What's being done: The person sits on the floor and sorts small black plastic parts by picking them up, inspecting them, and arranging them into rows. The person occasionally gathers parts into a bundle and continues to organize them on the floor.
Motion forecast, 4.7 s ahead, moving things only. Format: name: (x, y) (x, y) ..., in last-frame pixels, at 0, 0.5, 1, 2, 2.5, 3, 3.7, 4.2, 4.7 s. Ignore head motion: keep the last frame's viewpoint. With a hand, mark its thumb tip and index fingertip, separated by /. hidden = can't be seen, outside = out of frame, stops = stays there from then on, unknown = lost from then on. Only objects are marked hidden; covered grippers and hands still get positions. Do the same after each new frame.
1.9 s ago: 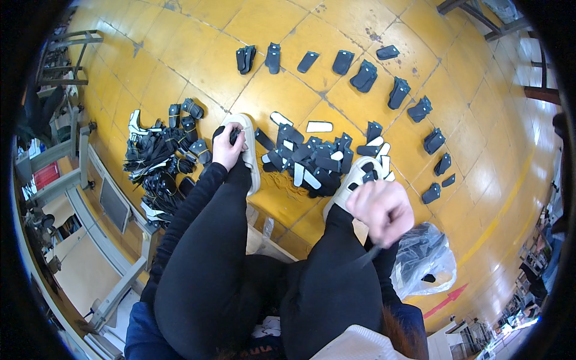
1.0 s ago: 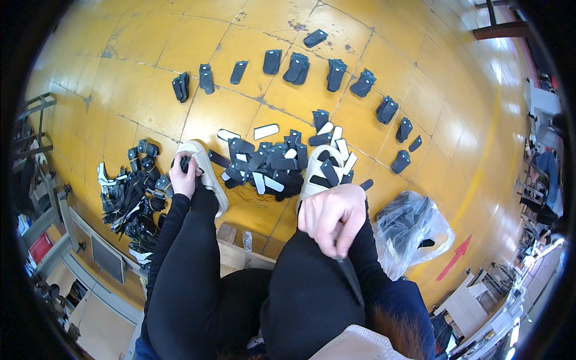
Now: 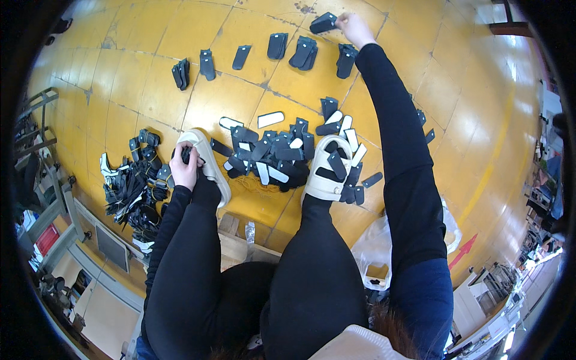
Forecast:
black flat oblong part: hidden hidden hidden (381, 115) (388, 91) (393, 102) stops
black flat oblong part: hidden (289, 153) (289, 153) (289, 153) (289, 153) (274, 147) (344, 224) (260, 95) (251, 86)
right hand: (335, 23)/(339, 21) (331, 97)/(328, 90) (310, 126)/(300, 116) (392, 111)/(392, 103) (400, 88)/(399, 80) (283, 142)/(275, 137) (332, 223)/(323, 212) (266, 92)/(261, 90) (254, 74)/(252, 70)

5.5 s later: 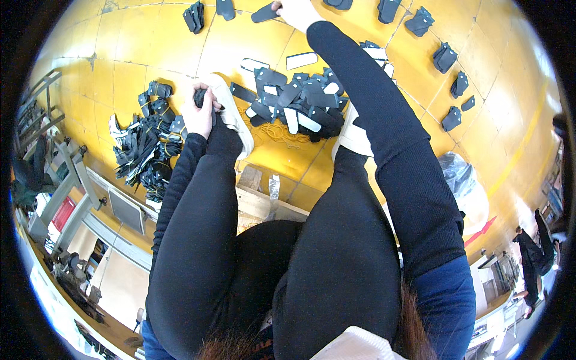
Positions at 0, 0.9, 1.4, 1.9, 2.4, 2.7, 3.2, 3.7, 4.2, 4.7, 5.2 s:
black flat oblong part: (265, 13) (273, 10) (278, 8) stops
black flat oblong part: hidden hidden hidden hidden (304, 82) (337, 32) (350, 33) (352, 33) (355, 37) (365, 36) (415, 40)
right hand: (278, 4)/(279, 6) (294, 4)/outside (290, 46)/(280, 43) (300, 88)/(291, 76) (297, 87)/(296, 80) (331, 33)/(330, 25) (347, 35)/(348, 27) (348, 36)/(352, 26) (352, 40)/(356, 32) (362, 38)/(366, 30) (421, 45)/(427, 38)

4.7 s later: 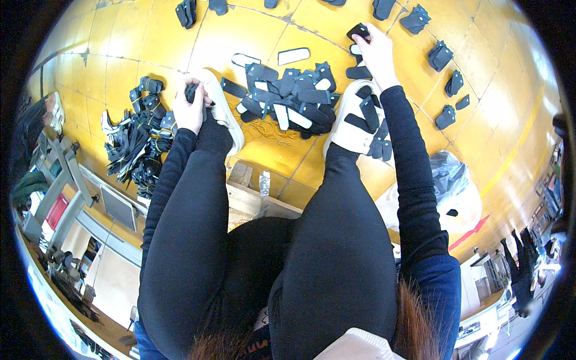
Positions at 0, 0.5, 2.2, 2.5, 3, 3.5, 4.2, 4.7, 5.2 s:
bundle of black flat parts: (191, 93) (191, 93) (197, 59) (234, 67) (240, 80) (220, 81) (210, 91) stops
black flat oblong part: (358, 32) (410, 38) hidden hidden hidden hidden hidden hidden hidden
black flat oblong part: hidden hidden hidden hidden hidden (347, 34) (406, 48) (368, 32) (325, 4)
left hand: (202, 86)/(200, 83) (202, 86)/(200, 83) (200, 36)/(201, 36) (248, 64)/(248, 62) (257, 77)/(256, 83) (230, 77)/(227, 75) (216, 87)/(212, 83) stops
right hand: (355, 35)/(360, 26) (416, 43)/(422, 35) (329, 79)/(328, 68) (300, 87)/(302, 69) (290, 82)/(294, 76) (363, 36)/(365, 30) (422, 58)/(425, 53) (387, 37)/(385, 30) outside

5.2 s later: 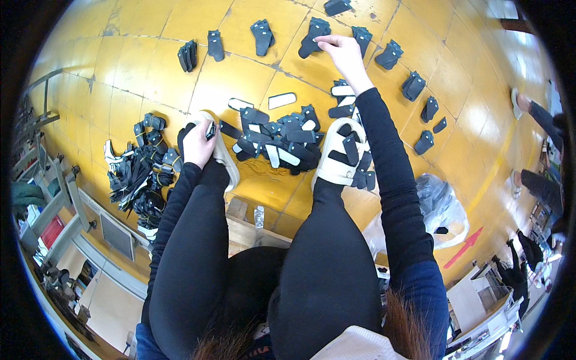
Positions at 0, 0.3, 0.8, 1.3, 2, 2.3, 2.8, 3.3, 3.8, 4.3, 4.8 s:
black flat oblong part: (309, 47) (290, 109) (261, 137) (264, 156) (293, 58) (312, 35) stops
right hand: (320, 44)/(317, 40) (300, 104)/(298, 103) (276, 144)/(273, 141) (270, 150)/(267, 148) (297, 93)/(309, 67) (381, 96)/(407, 93) (423, 151)/(427, 147) (397, 115)/(400, 106) (339, 107)/(337, 99) (411, 146)/(429, 143) (417, 147)/(426, 142)

